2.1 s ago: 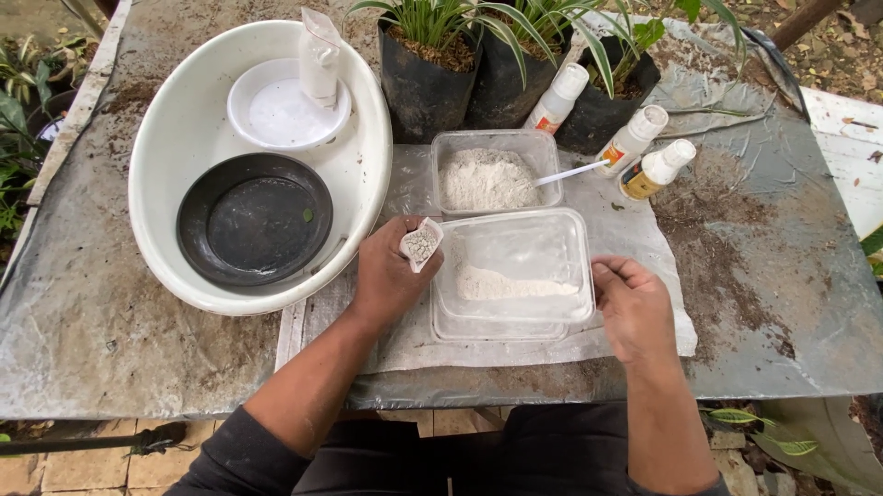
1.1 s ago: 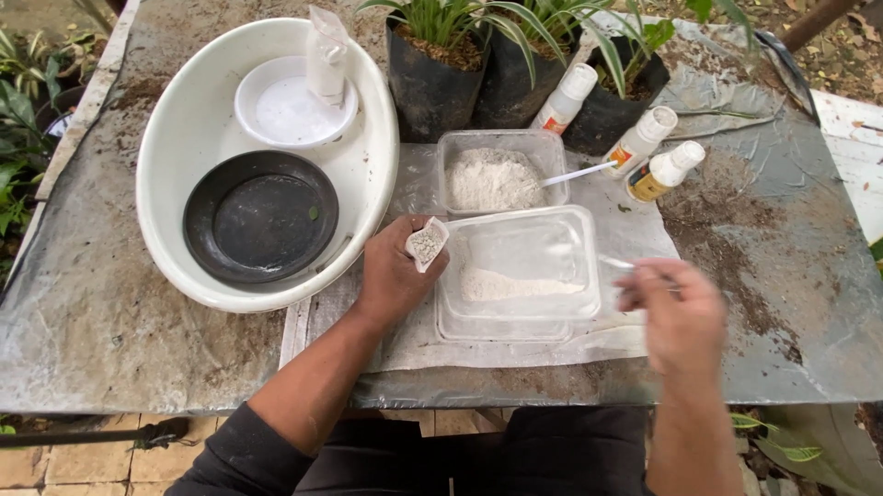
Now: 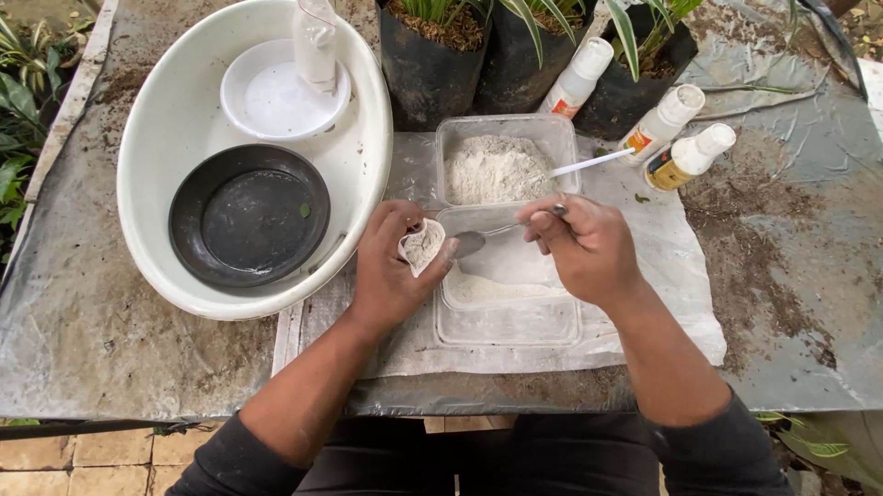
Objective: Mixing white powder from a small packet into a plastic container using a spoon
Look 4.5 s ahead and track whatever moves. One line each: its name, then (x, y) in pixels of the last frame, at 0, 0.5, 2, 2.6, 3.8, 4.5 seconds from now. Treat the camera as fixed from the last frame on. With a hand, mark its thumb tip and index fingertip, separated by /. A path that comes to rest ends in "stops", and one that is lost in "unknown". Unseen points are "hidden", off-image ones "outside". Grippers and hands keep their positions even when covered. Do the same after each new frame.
metal spoon: (502, 230) (514, 239) (530, 239) (524, 240) (551, 209) (548, 214)
left hand: (453, 239)/(424, 221) (454, 241)/(405, 202) (412, 253)/(408, 254) (463, 279)/(414, 199) (461, 257)/(444, 212) (460, 263)/(446, 216)
right hand: (538, 210)/(523, 219) (544, 205)/(532, 221) (552, 206)/(546, 229) (552, 203)/(541, 223) (610, 165)/(589, 180) (602, 184)/(580, 195)

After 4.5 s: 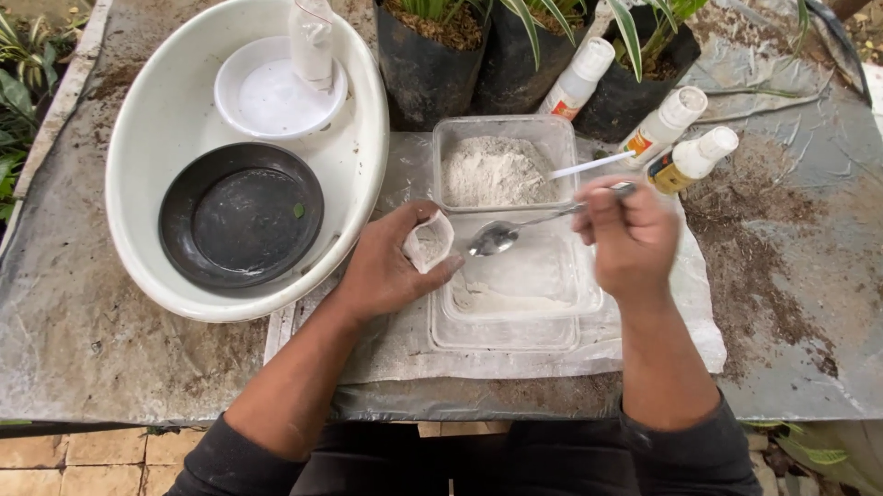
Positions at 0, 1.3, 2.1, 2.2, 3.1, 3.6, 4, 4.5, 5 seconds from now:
metal spoon: (545, 218) (531, 230) (479, 239) (491, 242) (510, 246) (542, 254) (514, 256) (532, 239) (534, 224)
right hand: (600, 188)/(578, 199) (574, 186)/(555, 205) (517, 251)/(505, 255) (553, 237)/(532, 247) (538, 227)/(530, 244) (556, 208)/(555, 230) (534, 211)/(532, 240) (574, 195)/(554, 215) (588, 182)/(574, 197)

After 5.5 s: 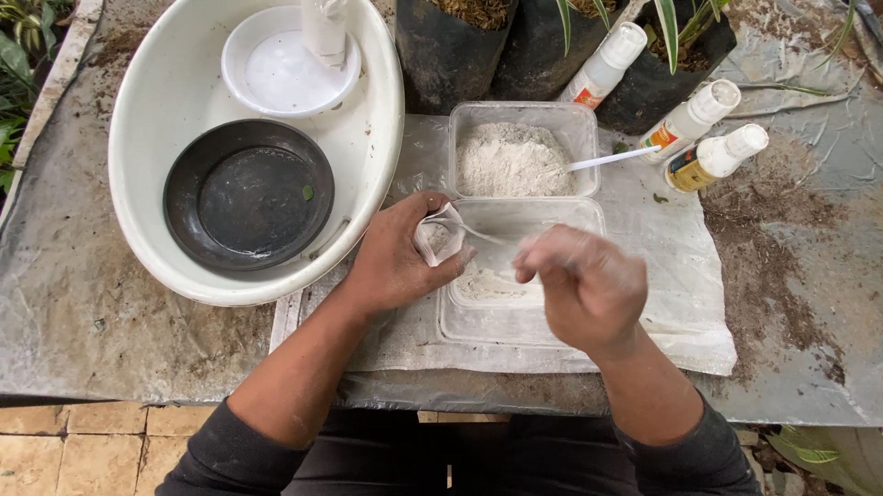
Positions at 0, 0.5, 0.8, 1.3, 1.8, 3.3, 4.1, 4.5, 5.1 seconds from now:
metal spoon: (488, 238) (545, 216) (511, 269) (516, 248) (519, 249) (498, 237) (509, 242) (512, 230) (532, 260)
right hand: (528, 250)/(518, 267) (586, 199)/(569, 221) (524, 253)/(516, 260) (547, 238)/(539, 249) (552, 209)/(541, 234) (545, 258)/(528, 257) (565, 261)/(541, 260) (531, 236)/(530, 239) (554, 239)/(553, 261)

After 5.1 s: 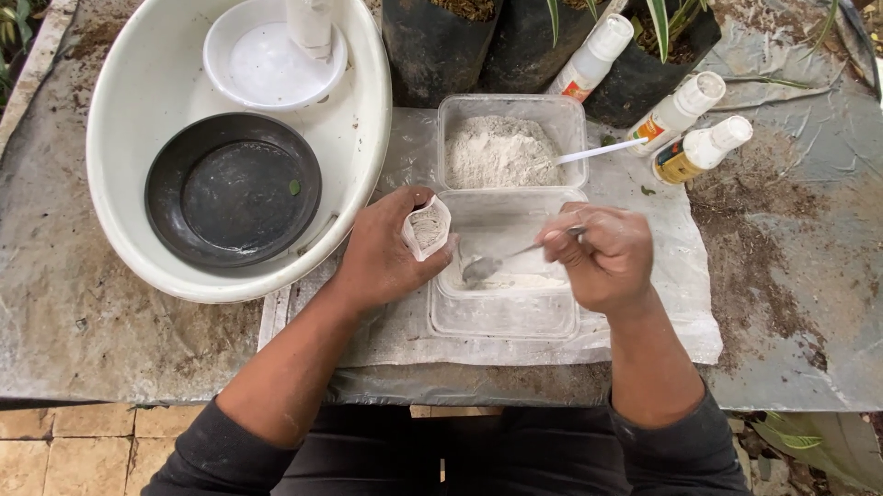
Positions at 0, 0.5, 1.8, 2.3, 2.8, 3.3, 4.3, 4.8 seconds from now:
metal spoon: (520, 252) (585, 232) (499, 239) (520, 227) (528, 194) (543, 222) (507, 232) (524, 228)
right hand: (542, 230)/(541, 253) (604, 185)/(595, 213) (529, 195)/(516, 227) (566, 179)/(549, 202) (601, 149)/(576, 174) (593, 198)/(576, 211) (608, 293)/(656, 230) (540, 222)/(539, 217)

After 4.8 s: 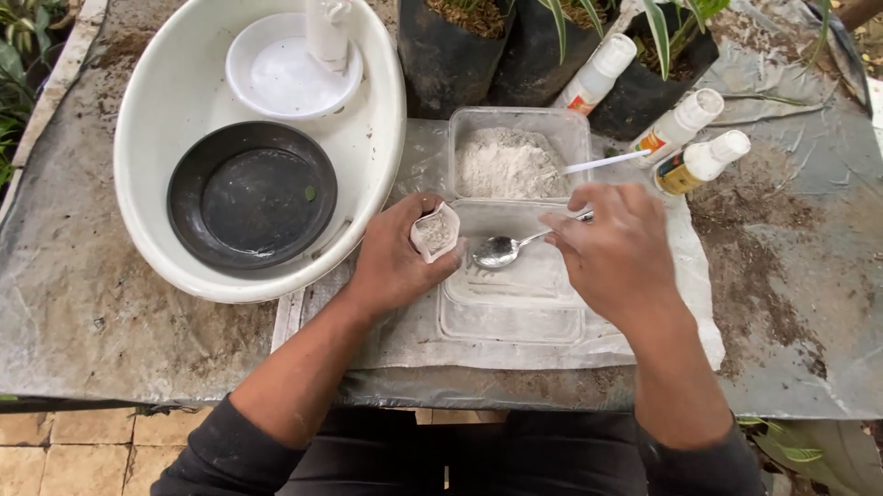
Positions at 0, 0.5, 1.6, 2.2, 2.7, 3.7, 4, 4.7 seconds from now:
small white powder packet: (435, 231) (437, 234) (443, 239) (442, 237) (434, 237) (447, 241) stops
metal spoon: (534, 237) (518, 227) (513, 268) (525, 275) (497, 219) (533, 285) (514, 259) hidden
right hand: (550, 231)/(549, 226) (540, 232)/(546, 241) (539, 263)/(546, 272) (544, 272)/(553, 288) (518, 220)/(546, 249) (548, 287)/(561, 299) (539, 262)/(550, 271) (554, 273)/(556, 284)

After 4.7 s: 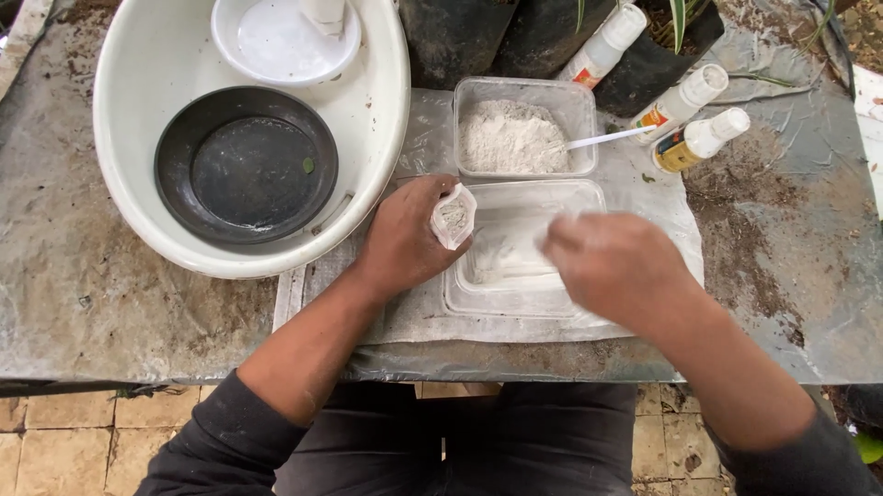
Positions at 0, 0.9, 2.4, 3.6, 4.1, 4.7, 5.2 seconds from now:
metal spoon: hidden (514, 273) (587, 257) (512, 254) (527, 265) (494, 204) (555, 243)
left hand: (471, 235)/(455, 187) (481, 235)/(462, 190) (472, 243)/(461, 194) (478, 238)/(464, 194) (476, 236)/(459, 191) (472, 223)/(459, 193) (471, 214)/(459, 186)
right hand: (560, 245)/(560, 257) (542, 275)/(553, 293) (614, 249)/(638, 279) (544, 263)/(558, 272) (545, 257)/(564, 273) (526, 213)/(561, 234) (582, 255)/(584, 251)

